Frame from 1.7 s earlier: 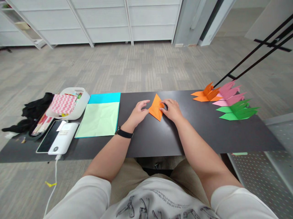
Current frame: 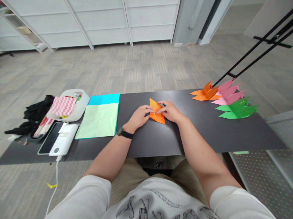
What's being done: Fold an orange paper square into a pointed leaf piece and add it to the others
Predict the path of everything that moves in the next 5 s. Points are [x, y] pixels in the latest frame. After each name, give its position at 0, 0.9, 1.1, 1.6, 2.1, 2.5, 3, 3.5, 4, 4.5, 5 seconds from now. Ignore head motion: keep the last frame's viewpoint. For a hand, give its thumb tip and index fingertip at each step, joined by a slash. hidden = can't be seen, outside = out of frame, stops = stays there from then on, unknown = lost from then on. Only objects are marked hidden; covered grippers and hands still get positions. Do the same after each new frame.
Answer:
left hand: [148, 115]/[156, 114] [148, 113]/[147, 113] [147, 112]/[146, 112] [147, 112]/[146, 112] [145, 110]/[148, 108] [150, 116]/[152, 110] [152, 116]/[152, 107] [153, 120]/[151, 108] [154, 128]/[152, 114] [153, 122]/[156, 121] [149, 116]/[152, 111]
right hand: [161, 112]/[155, 113] [155, 116]/[152, 108] [154, 117]/[152, 109] [153, 116]/[151, 112] [154, 114]/[152, 112] stops

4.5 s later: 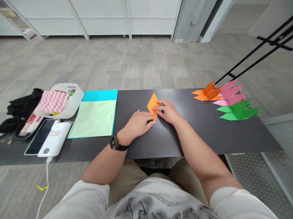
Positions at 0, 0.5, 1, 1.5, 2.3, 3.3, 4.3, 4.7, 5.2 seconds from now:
folded orange paper: [153, 107] [154, 108] [152, 111] [152, 111] [152, 110] [152, 110] [152, 112] stops
left hand: [153, 122]/[157, 121] [149, 116]/[152, 110] [148, 111]/[148, 112] [148, 111]/[148, 112] [147, 111]/[146, 112] [147, 109]/[146, 109] [148, 113]/[148, 108] [148, 113]/[147, 112] [148, 112]/[150, 112]

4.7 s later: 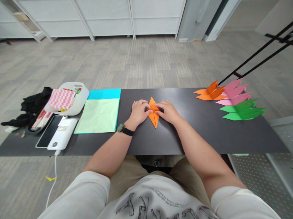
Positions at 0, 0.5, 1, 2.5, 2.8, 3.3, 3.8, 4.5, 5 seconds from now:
left hand: [150, 111]/[149, 110] [150, 110]/[152, 110] [150, 112]/[152, 114] [153, 122]/[157, 113] [155, 122]/[159, 115] [158, 125]/[160, 116] [155, 124]/[156, 115] [150, 111]/[150, 111] [151, 105]/[150, 105]
right hand: [157, 112]/[153, 107] [159, 110]/[157, 111] [161, 113]/[156, 114] [160, 114]/[154, 112] [163, 110]/[158, 110] [165, 109]/[158, 108] [163, 109]/[158, 109] [158, 110]/[156, 111] [159, 104]/[159, 105]

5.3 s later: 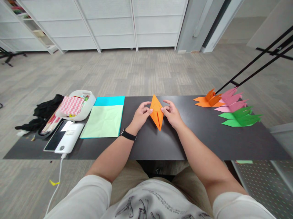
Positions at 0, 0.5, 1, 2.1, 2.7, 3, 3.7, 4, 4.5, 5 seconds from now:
folded orange paper: [157, 113] [154, 113] [156, 116] [157, 114] [157, 114] [157, 114] [157, 113] [158, 116] [157, 118] [158, 119]
left hand: [153, 110]/[151, 104] [150, 110]/[149, 105] [152, 111]/[154, 110] [156, 124]/[156, 116] [153, 122]/[155, 120] [153, 120]/[153, 121] [152, 113]/[152, 115] [154, 116]/[155, 117] [149, 119]/[155, 115] [154, 116]/[154, 118]
right hand: [161, 108]/[162, 102] [158, 113]/[160, 115] [162, 117]/[159, 115] [161, 121]/[161, 113] [161, 122]/[160, 112] [161, 122]/[161, 112] [159, 118]/[159, 113] [162, 116]/[158, 115] [162, 118]/[156, 118] [162, 115]/[161, 118]

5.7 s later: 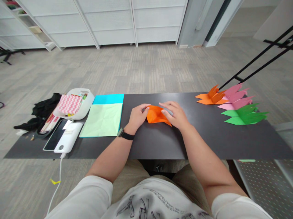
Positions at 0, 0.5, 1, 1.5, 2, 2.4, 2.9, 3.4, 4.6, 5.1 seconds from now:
folded orange paper: [157, 115] [155, 109] [156, 110] [158, 111] [158, 112] [155, 112] [156, 113] [156, 113] [154, 109] [154, 108]
left hand: [148, 108]/[151, 106] [145, 110]/[148, 101] [146, 113]/[153, 112] [154, 115]/[152, 115] [153, 115]/[151, 116] [153, 121]/[155, 119] [155, 123]/[156, 122] [154, 122]/[156, 121] [150, 114]/[148, 116] [149, 113]/[148, 112]
right hand: [162, 110]/[157, 105] [164, 112]/[161, 113] [168, 111]/[165, 111] [168, 112]/[167, 112] [169, 110]/[168, 111] [163, 110]/[161, 112] [164, 110]/[162, 113] [162, 115]/[162, 117] [162, 115]/[159, 112] [161, 118]/[160, 112]

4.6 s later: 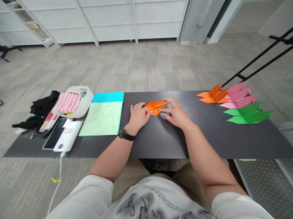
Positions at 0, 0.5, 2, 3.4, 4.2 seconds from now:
left hand: [150, 112]/[149, 114] [149, 112]/[149, 111] [154, 112]/[150, 107] [150, 110]/[150, 108] [146, 107]/[147, 108]
right hand: [163, 114]/[160, 111] [162, 117]/[161, 110] [167, 107]/[166, 105] [163, 113]/[160, 110] [165, 112]/[162, 109]

